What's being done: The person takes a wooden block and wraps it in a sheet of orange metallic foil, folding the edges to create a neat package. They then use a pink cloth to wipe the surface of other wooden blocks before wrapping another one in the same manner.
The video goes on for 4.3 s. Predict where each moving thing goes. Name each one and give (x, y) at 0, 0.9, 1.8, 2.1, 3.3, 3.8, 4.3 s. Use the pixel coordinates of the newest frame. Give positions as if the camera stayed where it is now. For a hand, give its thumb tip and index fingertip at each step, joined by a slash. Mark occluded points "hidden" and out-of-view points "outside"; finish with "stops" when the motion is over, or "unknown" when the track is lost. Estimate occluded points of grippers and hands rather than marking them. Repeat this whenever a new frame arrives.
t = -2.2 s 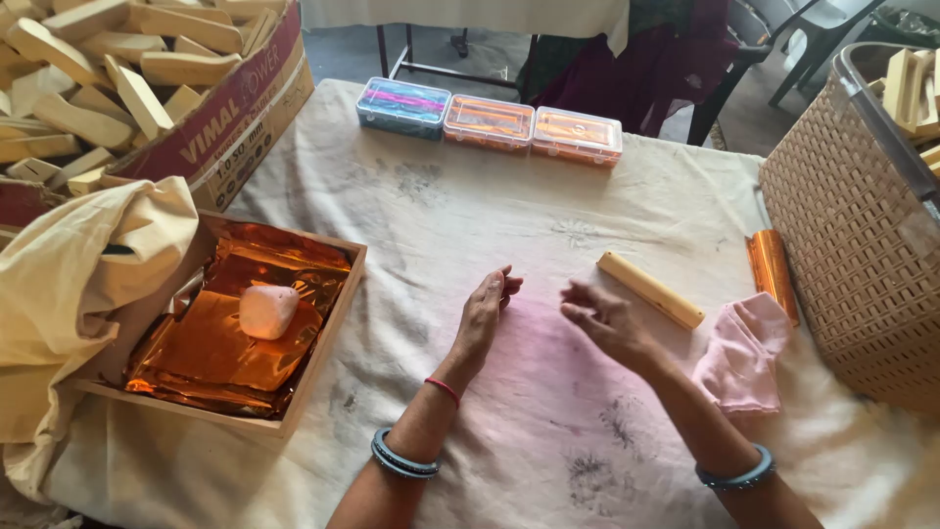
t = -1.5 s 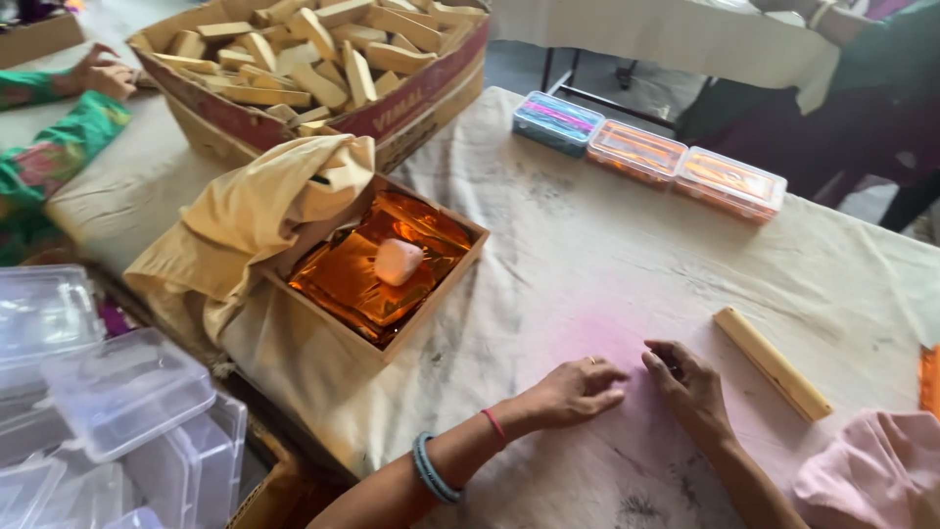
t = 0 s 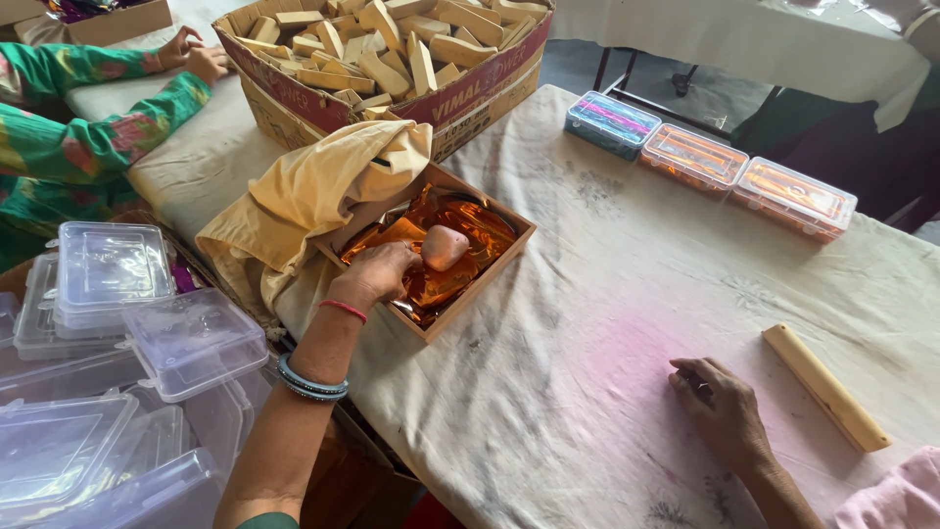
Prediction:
orange and silver foil sheet: (419, 264) (425, 259) (426, 257) (428, 255) (416, 241) (366, 234) (368, 267)
pale pink stone: (444, 247) (444, 247) (444, 247) (444, 247) (451, 213) (444, 240) hidden
left hand: (402, 295)/(418, 268) (423, 280)/(426, 273) (424, 272)/(421, 267) (429, 266)/(425, 257) (394, 242)/(395, 223) (342, 233)/(338, 227) (485, 221)/(483, 211)
right hand: (672, 378)/(673, 363) (677, 378)/(677, 362) (674, 378)/(673, 362) (634, 355)/(630, 346) (463, 221)/(476, 206) (445, 263)/(456, 216) (471, 336)/(477, 253)

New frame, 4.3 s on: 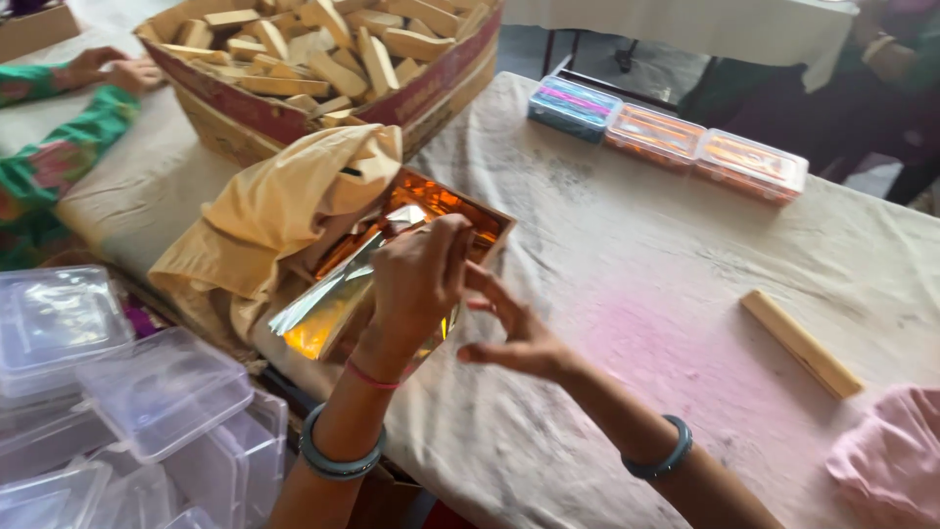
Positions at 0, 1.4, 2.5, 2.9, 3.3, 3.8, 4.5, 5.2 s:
orange and silver foil sheet: (345, 298) (613, 375) (620, 331) (626, 334) (635, 341) (666, 321) (655, 355) (572, 354)
orange and silver foil sheet: hidden hidden hidden hidden hidden (632, 278) (559, 274) (285, 174)
left hand: (464, 232)/(461, 221) (681, 301)/(679, 294) (656, 363)/(657, 315) (658, 361)/(657, 317) (652, 340)/(661, 317) (618, 293)/(623, 307) (553, 309)/(550, 301) (412, 326)/(408, 302)
right hand: (463, 352)/(455, 263) (675, 338)/(666, 335) (689, 338)/(692, 359) (694, 337)/(691, 356) (701, 334)/(688, 340) (701, 331)/(697, 335) (709, 338)/(710, 329) (605, 271)/(577, 279)

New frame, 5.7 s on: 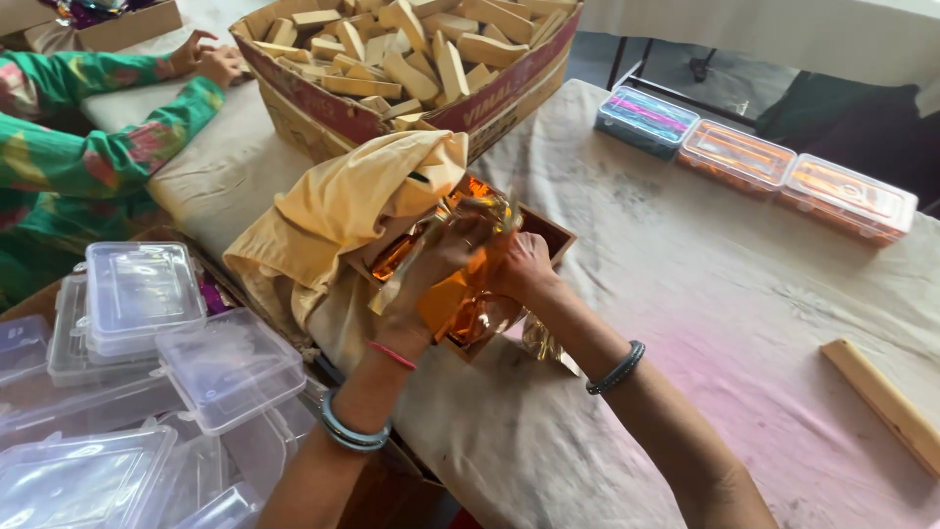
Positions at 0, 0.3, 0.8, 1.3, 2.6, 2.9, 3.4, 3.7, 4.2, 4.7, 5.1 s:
orange and silver foil sheet: (529, 326) (523, 324) (526, 338) (534, 324) (735, 443) (748, 442) (747, 444) (742, 439) (744, 437) (746, 412) (767, 405)
orange and silver foil sheet: (448, 272) (440, 269) (438, 288) (448, 287) (475, 293) stops
left hand: (470, 261)/(471, 225) (464, 268)/(470, 229) (471, 291)/(466, 242) (485, 297)/(454, 222) (726, 391)/(747, 387) (716, 368)/(730, 361) (721, 365)/(728, 359) (720, 369)/(723, 364) (736, 372)/(733, 371) (721, 351)/(712, 367) (720, 353)/(707, 366)
right hand: (471, 288)/(491, 254) (475, 275)/(505, 248) (477, 265)/(502, 222) (516, 262)/(533, 219) (849, 433)/(869, 406) (850, 438)/(875, 412) (773, 445)/(773, 432) (757, 452)/(779, 408) (754, 448)/(761, 412) (775, 461)/(769, 429) (759, 453)/(761, 409)

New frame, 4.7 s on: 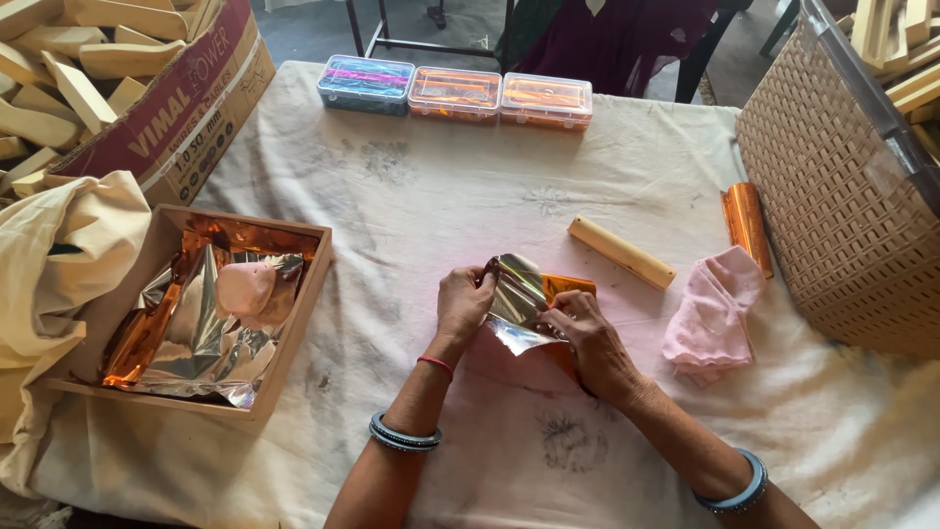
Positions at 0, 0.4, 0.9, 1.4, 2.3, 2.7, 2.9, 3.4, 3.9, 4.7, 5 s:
wooden block: (621, 251) (621, 251) (621, 251) (621, 251) (621, 251) (621, 251) (621, 251) (623, 248) (616, 246) (619, 246) (539, 276)
orange and silver foil sheet: (529, 309) (539, 296) (539, 325) (537, 309) (533, 303) (540, 317) (537, 319) (542, 324) stops
left hand: (497, 269)/(498, 284) (496, 270)/(493, 285) (542, 302)/(544, 291) (550, 329)/(542, 324) (539, 298)/(542, 292) (547, 293)/(546, 269) (557, 310)/(552, 278) (575, 337)/(553, 277) stops
right hand: (556, 336)/(543, 313) (543, 336)/(530, 302) (519, 348)/(526, 310) (536, 347)/(520, 281) (537, 343)/(536, 279) (531, 351)/(545, 300) (543, 395)/(554, 328) (624, 261)/(632, 235) (614, 266)/(624, 240) (615, 265)/(631, 245) (550, 296)/(542, 260)

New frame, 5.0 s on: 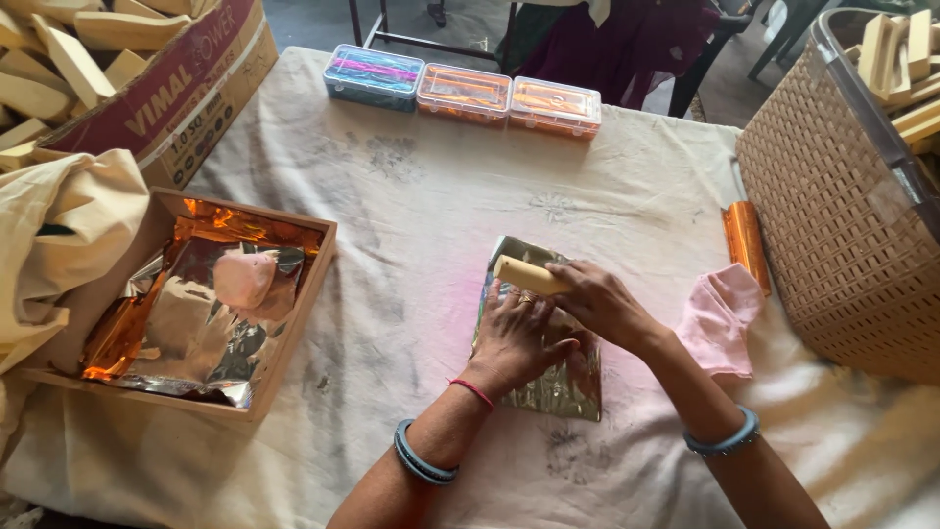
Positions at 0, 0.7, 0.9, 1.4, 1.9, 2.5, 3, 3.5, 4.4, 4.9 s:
orange and silver foil sheet: (543, 332) (532, 325) (535, 315) (543, 328) (544, 330) (542, 322) (541, 320) (540, 318) (543, 319) (553, 310)
left hand: (577, 344)/(555, 286) (547, 330)/(551, 289) (571, 349)/(558, 328) (576, 384)/(560, 321) (577, 387)/(565, 318) (575, 385)/(561, 323) (561, 389)/(561, 324) (572, 383)/(561, 321) (524, 306)/(500, 323) (524, 294)/(529, 289)
right hand: (556, 302)/(550, 265) (551, 281)/(546, 254) (543, 283)/(546, 253) (552, 300)/(542, 267) (551, 301)/(544, 267) (546, 298)/(543, 266) (541, 300)/(542, 267) (546, 302)/(542, 268) (539, 305)/(545, 277) (546, 312)/(546, 271)

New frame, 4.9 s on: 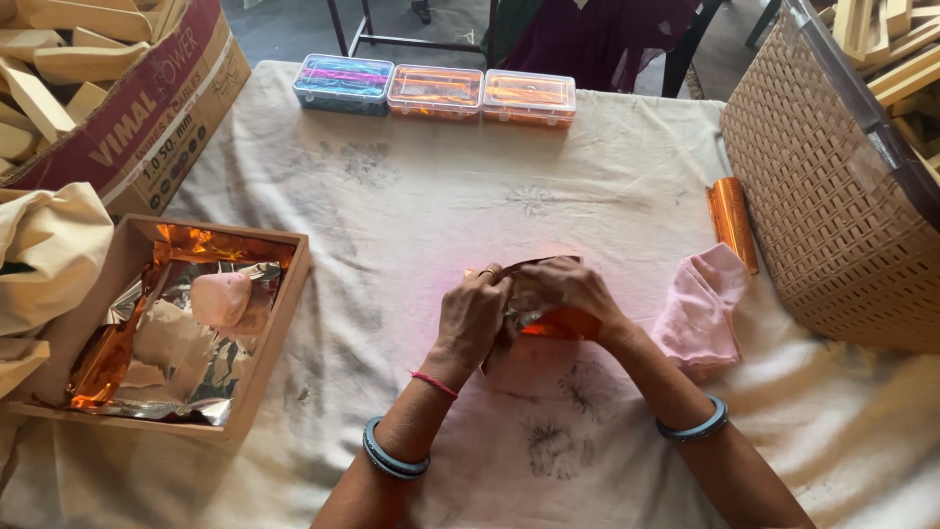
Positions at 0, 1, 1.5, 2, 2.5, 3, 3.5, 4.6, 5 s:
wooden block: (518, 284) (524, 288) (526, 295) (530, 303) (535, 297) (529, 292) (532, 292) (522, 274) (528, 279)
orange and silver foil sheet: (532, 306) (530, 314) (534, 323) (529, 340) (531, 325) (534, 337) (529, 333) (521, 309) (530, 285)
left hand: (501, 292)/(506, 286) (501, 303)/(502, 295) (503, 299)/(504, 296) (510, 287)/(510, 273) (517, 295)/(505, 284) (516, 293)/(507, 280) (516, 295)/(507, 283) (474, 266)/(462, 244) (495, 291)/(500, 255)
right hand: (525, 309)/(522, 267) (554, 283)/(545, 270) (555, 298)/(546, 286) (546, 311)/(542, 289) (576, 281)/(573, 277) (576, 295)/(576, 292) (587, 277)/(584, 268) (556, 292)/(560, 264) (572, 288)/(554, 264)

